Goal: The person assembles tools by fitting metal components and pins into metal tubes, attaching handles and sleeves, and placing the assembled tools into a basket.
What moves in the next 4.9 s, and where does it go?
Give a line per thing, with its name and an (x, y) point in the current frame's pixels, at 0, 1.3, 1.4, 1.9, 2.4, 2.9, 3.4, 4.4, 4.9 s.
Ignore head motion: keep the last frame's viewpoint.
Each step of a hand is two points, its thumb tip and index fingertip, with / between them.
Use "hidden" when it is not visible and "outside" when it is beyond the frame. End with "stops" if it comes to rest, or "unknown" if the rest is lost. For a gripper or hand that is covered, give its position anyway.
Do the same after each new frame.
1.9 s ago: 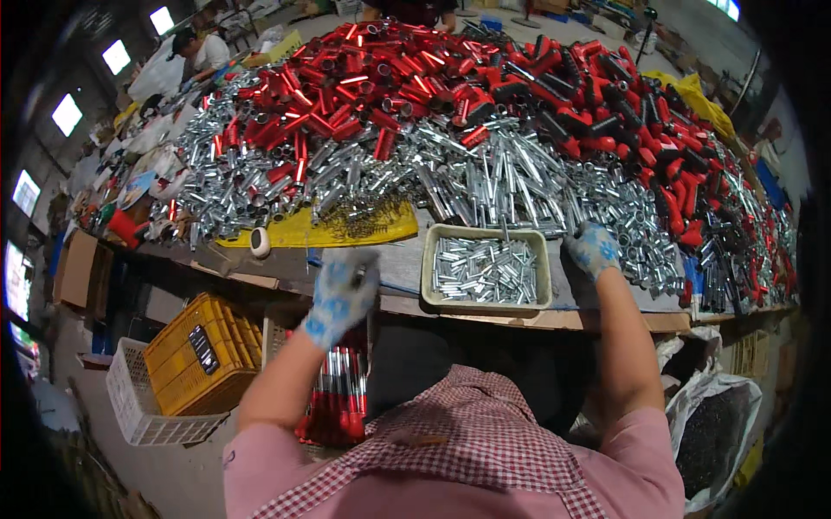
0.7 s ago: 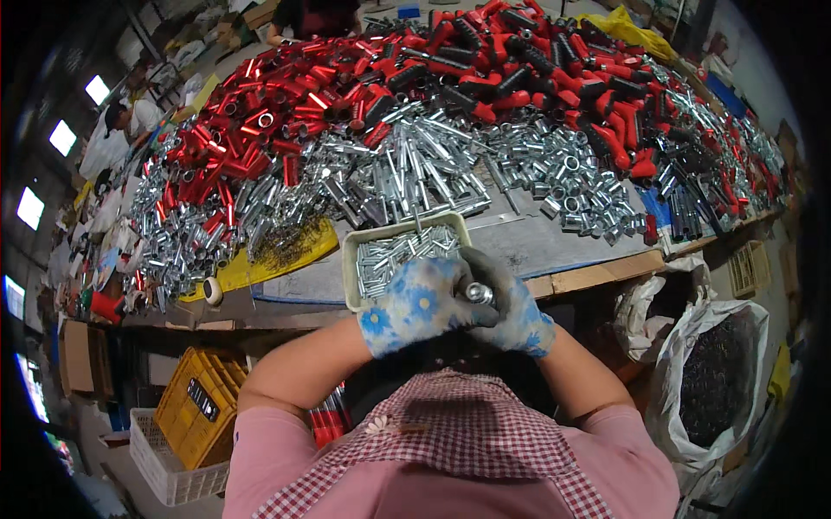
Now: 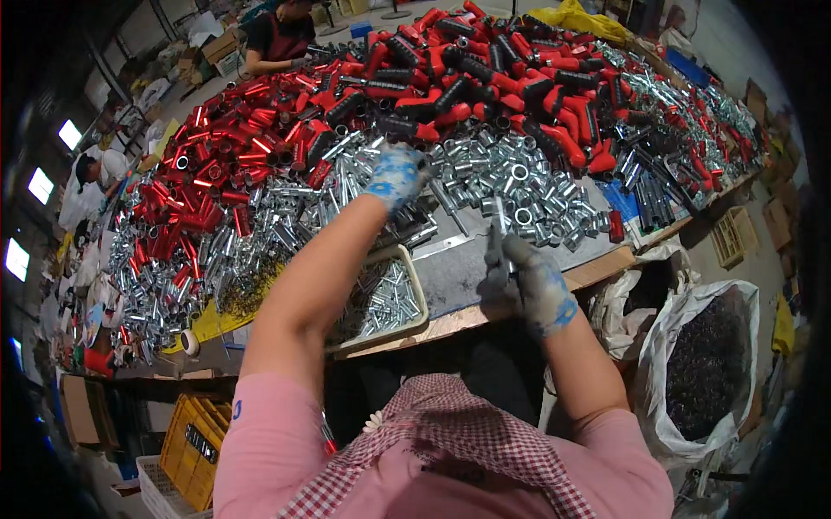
stepped silver inner barrel: (503, 234) (445, 304) (448, 309) (441, 349) (423, 352) (427, 351) (432, 363) (428, 380) hidden
dark steel tube: hidden (290, 224) (293, 225) (374, 347) (381, 349) (385, 346) (395, 362) (408, 378) (422, 382)
left hand: (430, 176)/(420, 162) (310, 243)/(285, 236) (304, 243)/(285, 238) (333, 347)/(348, 331) (358, 313)/(354, 303) (343, 302)/(341, 284) (370, 351)/(373, 342) (398, 385)/(393, 375) (410, 397)/(411, 384)
right hand: (507, 243)/(490, 254) (442, 321)/(444, 300) (440, 324)/(443, 301) (444, 368)/(439, 339) (416, 372)/(416, 341) (416, 369)/(420, 339) (421, 381)/(422, 349) (419, 397)/(431, 369) (427, 393)/(430, 364)

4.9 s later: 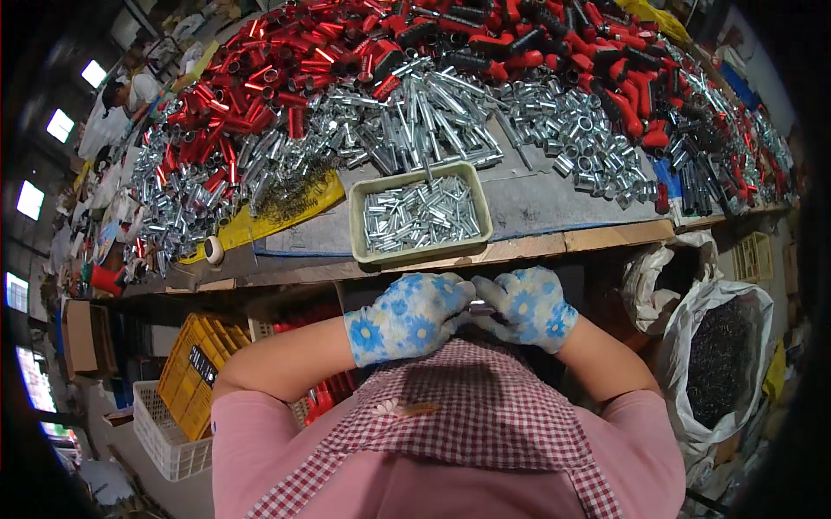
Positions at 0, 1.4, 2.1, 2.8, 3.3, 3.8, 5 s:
stepped silver inner barrel: hidden hidden (470, 257) (409, 330) hidden hidden hidden
dark steel tube: (475, 305) (436, 266) (441, 209) (388, 286) (362, 307) hidden hidden
red metallic sleeve: (296, 122) (296, 122) (319, 122) (364, 239) (361, 258) (371, 254) (425, 243)
metal plunger with coil spring: hidden hidden hidden hidden hidden (380, 206) (454, 207)
left hand: (464, 318)/(466, 304) (432, 281)/(444, 243) (328, 118)/(334, 116) (364, 268)/(386, 249) (368, 282)/(378, 269) (385, 272)/(374, 261) (430, 264)/(416, 244)
right hand: (475, 319)/(484, 287) (472, 289)/(458, 244) (487, 253)/(454, 253) (400, 305)/(389, 296) (326, 156)/(314, 149) (387, 183)/(373, 168) (543, 98)/(528, 74)

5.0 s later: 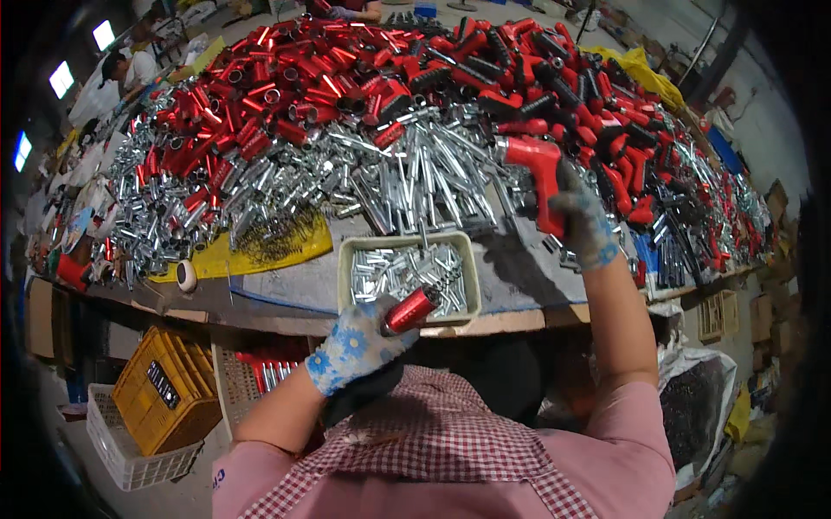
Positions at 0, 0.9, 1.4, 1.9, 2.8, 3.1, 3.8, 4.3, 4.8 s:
stepped silver inner barrel: hidden hidden hidden hidden hidden hidden (310, 325) (295, 288) (280, 243)
red metallic sleeve: (410, 310) (429, 391) (432, 404) (427, 381) (420, 397) (424, 376) (425, 371) (419, 394) (351, 343)
red and black pistol-grip handle: (541, 169) (510, 379) (493, 399) (493, 370) (490, 362) (485, 368) (478, 368) (479, 361) (405, 375)
left hand: (415, 335)/(401, 312) (405, 404)/(403, 377) (398, 412)/(396, 387) (391, 381)/(394, 352) (392, 415)/(392, 390) (385, 371)/(386, 349) (387, 360)/(383, 339) (392, 401)/(389, 387) (304, 272)/(291, 237)
right hand: (552, 184)/(538, 151) (515, 394)/(491, 366) (493, 407)/(468, 389) (486, 375)/(470, 353) (486, 389)/(461, 388) (478, 381)/(458, 355) (467, 384)/(455, 358) (467, 385)/(449, 353) (390, 409)/(381, 333)

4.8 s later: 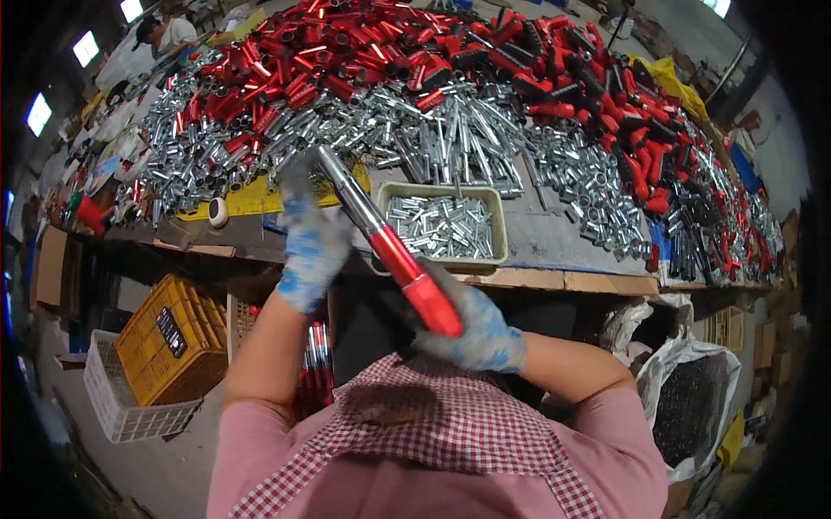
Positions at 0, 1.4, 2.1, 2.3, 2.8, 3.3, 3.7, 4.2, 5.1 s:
stepped silver inner barrel: (332, 169) (448, 281) (442, 271) (439, 286) (424, 275) (450, 286) hidden hidden hidden
red and black pistol-grip handle: (436, 309) hidden (388, 343) (387, 355) (376, 357) (379, 361) hidden hidden hidden
silver outer nozzle sleeve: hidden hidden hidden hidden hidden (484, 258) (465, 297) (464, 303) (469, 315)
left hand: (348, 203)/(339, 172) (448, 307)/(451, 284) (444, 290)/(450, 272) (440, 315)/(448, 295) (424, 298)/(432, 284) (442, 319)/(445, 292) (456, 329)/(457, 300) (452, 335)/(456, 309) (463, 336)/(471, 314)
right hand: (418, 342)/(416, 267) (480, 265)/(467, 228) (494, 180)/(495, 162) (490, 170)/(493, 160) (497, 184)/(492, 175) (496, 264)/(485, 226) (462, 319)/(467, 272) (473, 311)/(465, 256) (489, 322)/(480, 299)

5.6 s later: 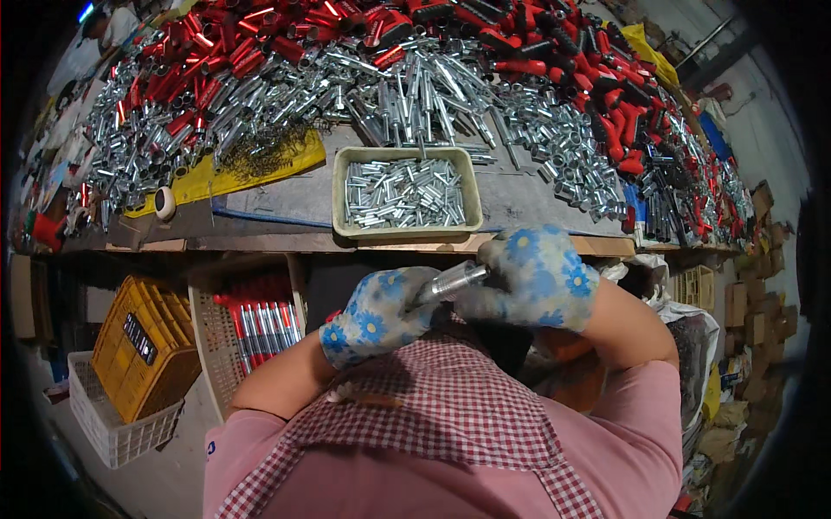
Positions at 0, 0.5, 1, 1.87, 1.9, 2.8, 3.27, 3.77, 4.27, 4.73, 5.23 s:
red and black pistol-grip handle: (332, 317) (342, 318) (351, 319) hidden hidden (465, 305) (459, 299) (458, 299) hidden hidden hidden
silver outer nozzle sleeve: (454, 279) (452, 280) (447, 292) (435, 290) (421, 289) hidden hidden hidden hidden hidden hidden
left hand: (443, 312)/(442, 278) (444, 313)/(441, 281) (448, 317)/(446, 284) (437, 315)/(425, 285) (430, 312)/(413, 286) (460, 296)/(469, 303) (452, 293)/(464, 298) (451, 294)/(462, 302) (402, 295)/(412, 301) (422, 287)/(429, 294) (452, 286)/(457, 293)
right hand: (470, 301)/(483, 259) (476, 294)/(464, 231) (470, 312)/(459, 265) (466, 313)/(445, 268) (466, 314)/(444, 263) (465, 313)/(461, 307) (458, 310)/(453, 304) (457, 312)/(452, 304) unknown

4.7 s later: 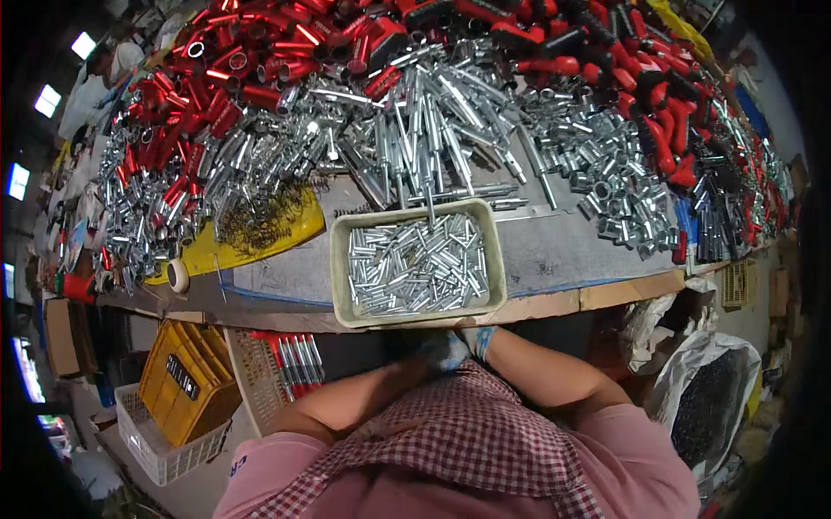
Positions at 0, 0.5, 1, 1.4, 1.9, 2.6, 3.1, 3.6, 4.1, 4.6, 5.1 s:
dark steel tube: hidden hidden hidden hidden (403, 362) (279, 386) (290, 378) (287, 374) (287, 374) hidden hidden
red metallic sleeve: hidden hidden hidden hidden (447, 371) (285, 402) (297, 394) (294, 389) (294, 389) (294, 389) hidden
red and black pistol-grip handle: hidden hidden hidden hidden (445, 439) (273, 430) (293, 413) (292, 416) (292, 416) (292, 416) hidden
silver outer nozzle sleeve: hidden hidden hidden hidden (366, 341) (276, 365) (284, 356) (282, 351) (282, 351) (282, 351) hidden
left hand: (456, 322)/(465, 327) (487, 321)/(493, 325) (504, 316)/(508, 320) (481, 360)/(486, 360) (331, 325)/(345, 338) (322, 405)/(320, 401) (307, 416)/(303, 414) (314, 420)/(309, 408) (346, 426)/(337, 407) (366, 388)/(366, 386) (322, 328)/(316, 320)
right hand: (438, 341)/(435, 326) (432, 343)/(429, 329) (433, 326)/(431, 311) (471, 341)/(467, 328) (493, 389)/(467, 378) (377, 410)/(374, 396) (414, 387)/(409, 377) (413, 386)/(410, 374) (418, 388)/(412, 374) (441, 382)/(435, 358) (531, 165)/(540, 146)

